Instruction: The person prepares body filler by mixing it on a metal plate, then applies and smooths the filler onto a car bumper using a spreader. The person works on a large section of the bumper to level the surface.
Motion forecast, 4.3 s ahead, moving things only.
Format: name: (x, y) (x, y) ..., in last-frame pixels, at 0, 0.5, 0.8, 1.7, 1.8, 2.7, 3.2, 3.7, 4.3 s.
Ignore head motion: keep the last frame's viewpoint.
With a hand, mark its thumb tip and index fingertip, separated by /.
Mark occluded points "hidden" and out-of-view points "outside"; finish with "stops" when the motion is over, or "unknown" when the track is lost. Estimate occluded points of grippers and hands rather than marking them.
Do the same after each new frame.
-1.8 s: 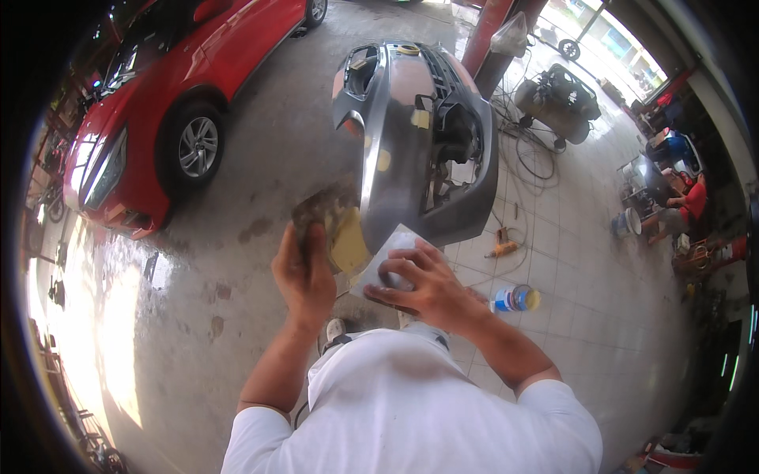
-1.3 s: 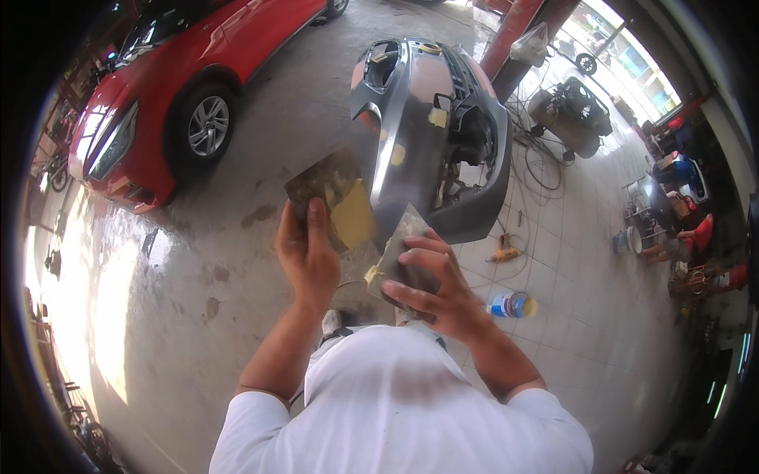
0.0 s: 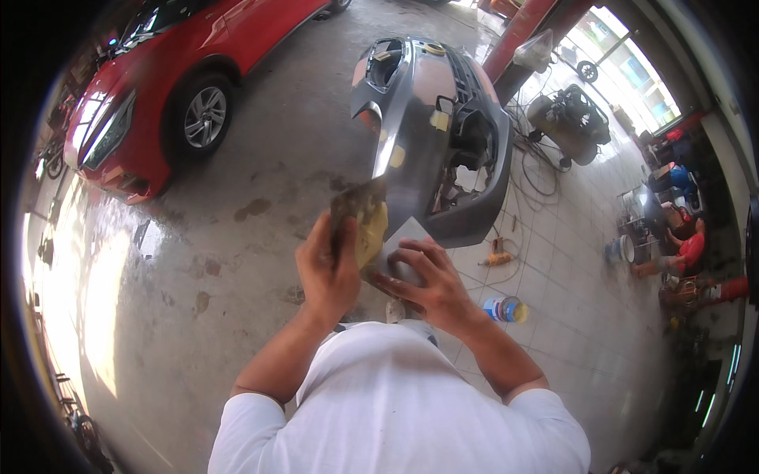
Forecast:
stained metal mixing plate: (358, 222) (353, 217) (311, 190) (338, 204) (370, 223) (372, 222) (375, 232) (365, 237) (348, 207)
gray metal spreader: (403, 254) (414, 225) (393, 248) (405, 264) (418, 255) (432, 232) (415, 233) (417, 255) (404, 265)
left hand: (336, 217)/(343, 210) (337, 216)/(344, 209) (305, 198)/(311, 186) (326, 201)/(333, 193) (341, 208)/(351, 204) (354, 222)/(362, 209) (343, 214)/(355, 207) (341, 230)/(349, 217) (334, 212)/(339, 199)
right hand: (408, 290)/(381, 280) (407, 268)/(380, 252) (391, 293)/(372, 283) (403, 300)/(386, 285) (406, 282)/(398, 255) (413, 281)/(393, 263) (411, 273)/(396, 253) (421, 283)/(407, 257) (410, 293)/(386, 282)

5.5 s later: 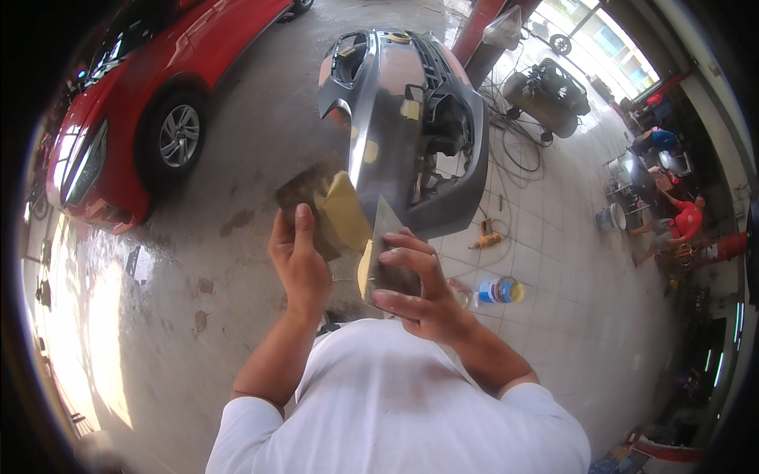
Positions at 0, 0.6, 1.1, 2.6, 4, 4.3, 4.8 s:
stained metal mixing plate: (325, 210) (352, 231) (339, 245) (316, 214) (346, 238) (354, 223) (351, 222)
gray metal spreader: (390, 254) (391, 249) (422, 223) (388, 260) (426, 220) (396, 233) (422, 207)
left hand: (304, 209)/(315, 199) (340, 235)/(342, 221) (317, 235)/(327, 226) (305, 221)/(311, 208) (337, 230)/(346, 222) (349, 225)/(350, 214) (325, 205)/(338, 199)
right hand: (389, 291)/(364, 286) (399, 284)/(364, 272) (428, 256)/(396, 239) (394, 297)/(363, 300) (440, 243)/(407, 228) (407, 264)/(370, 253) (429, 242)/(398, 220)

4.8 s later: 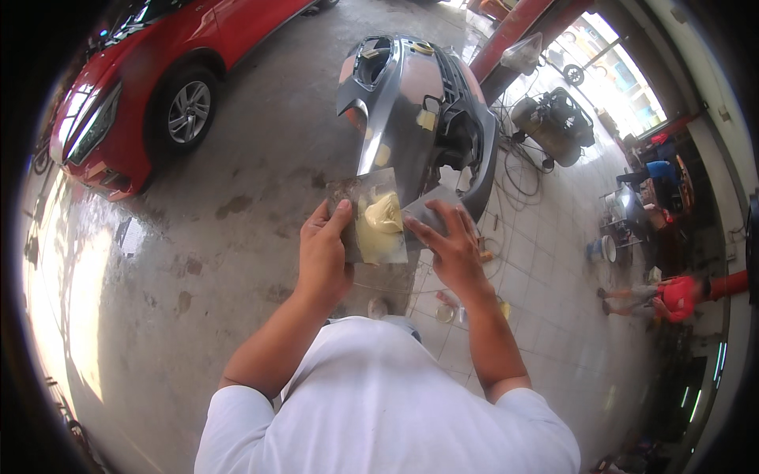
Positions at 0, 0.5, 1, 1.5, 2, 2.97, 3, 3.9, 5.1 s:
stained metal mixing plate: (368, 218) (379, 217) (368, 232) (354, 228) (362, 228) (365, 218) (358, 217) (368, 219) (302, 199)
gray metal spreader: (435, 213) (432, 221) (417, 221) (417, 247) (399, 250) (409, 223) (403, 227) (402, 244) (378, 247)
left hand: (345, 198)/(358, 193) (364, 214)/(370, 203) (343, 214)/(354, 206) (336, 223)/(345, 213) (346, 225)/(352, 219) (344, 222)/(350, 212) (342, 221)/(348, 211) (353, 219)/(356, 207) (287, 204)/(294, 190)
right hand: (436, 248)/(412, 222) (423, 264)/(392, 248) (418, 257)/(402, 231) (430, 276)/(405, 250) (403, 288)/(370, 273) (412, 269)/(377, 252) (406, 273)/(371, 256) (399, 283)/(369, 267) (379, 289)/(351, 284)

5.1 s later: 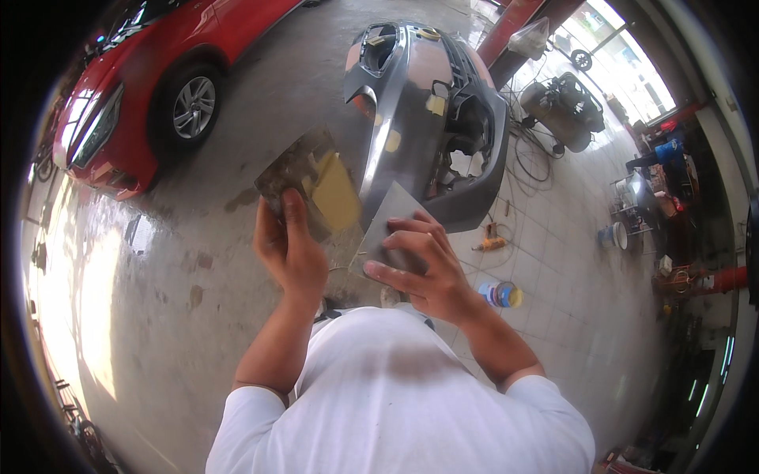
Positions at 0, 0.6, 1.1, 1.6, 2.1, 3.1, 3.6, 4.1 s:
stained metal mixing plate: (311, 186) (353, 214) (343, 218) (351, 200) (331, 192) (336, 185) (356, 208) (278, 195)
gray metal spreader: (391, 233) (395, 224) (418, 198) (407, 208) (393, 221) (399, 240) (402, 230) (348, 261)
left hand: (296, 192)/(302, 178) (345, 222)/(347, 210) (311, 202)/(327, 195) (334, 203)/(339, 194) (311, 188)/(318, 178) (327, 187)/(334, 179) (329, 203)/(340, 193) (265, 198)/(277, 186)
right hand: (393, 276)/(365, 272) (402, 260)/(367, 251) (421, 233)/(391, 213) (396, 259)/(361, 249) (393, 261)/(358, 249) (408, 275)/(375, 270) (410, 274)/(370, 256) (353, 300)/(310, 290)

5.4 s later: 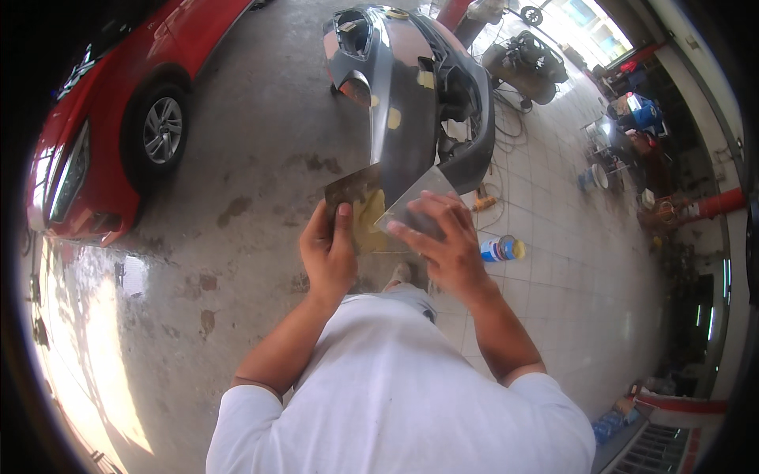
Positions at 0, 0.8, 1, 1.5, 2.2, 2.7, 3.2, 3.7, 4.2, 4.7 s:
stained metal mixing plate: (358, 210) (353, 218) (358, 227) (348, 168) (348, 85) (284, 56) (290, 29) (288, 37) (285, 12) (277, 42)
gray metal spreader: (420, 207) (406, 207) (427, 203) (405, 217) (385, 93) (328, 57) (321, 60) (347, 53) (315, 37) (325, 42)
left hand: (341, 201)/(351, 197) (319, 200)/(336, 197) (345, 225)/(350, 212) (332, 160)/(344, 156) (331, 89)/(334, 87) (270, 46)/(282, 48) (281, 24)/(290, 24) (280, 31)/(292, 34) (275, 11)/(285, 12) (266, 34)/(280, 35)
right hand: (422, 244)/(388, 232) (410, 246)/(387, 220) (431, 237)/(399, 216) (403, 254)/(396, 238) (386, 130)/(355, 116) (326, 88)/(306, 63) (310, 85)/(289, 68) (344, 73)/(323, 54) (304, 61)/(283, 47) (322, 69)/(305, 40)

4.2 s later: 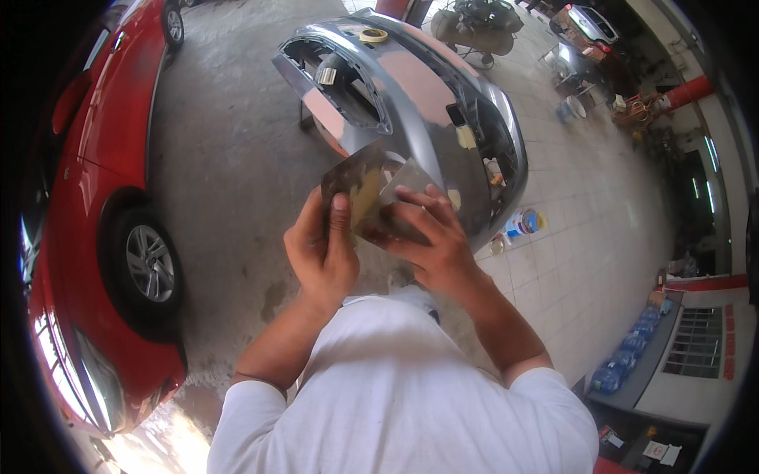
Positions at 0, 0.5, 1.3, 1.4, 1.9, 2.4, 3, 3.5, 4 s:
stained metal mixing plate: (353, 188) (342, 220) (353, 187) (344, 167) (421, 106) (368, 107) (373, 110) (377, 110) (395, 83)
gray metal spreader: (402, 198) (414, 198) (410, 226) (409, 216) (438, 141) (458, 76) (436, 103) (431, 74) (438, 79)
left hand: (336, 195)/(344, 179) (313, 211)/(327, 196) (334, 186)/(344, 176) (333, 168)/(344, 160) (408, 104)/(407, 101) (350, 100)/(361, 101) (357, 102)/(365, 105) (360, 102)/(367, 106) (386, 79)/(391, 80)
right hand: (407, 243)/(372, 238) (423, 235)/(395, 213) (426, 259)/(389, 246) (426, 249)/(395, 235) (449, 165)/(425, 148) (464, 88)/(450, 65) (436, 114)/(418, 107) (432, 86)/(416, 79) (437, 97)/(419, 85)

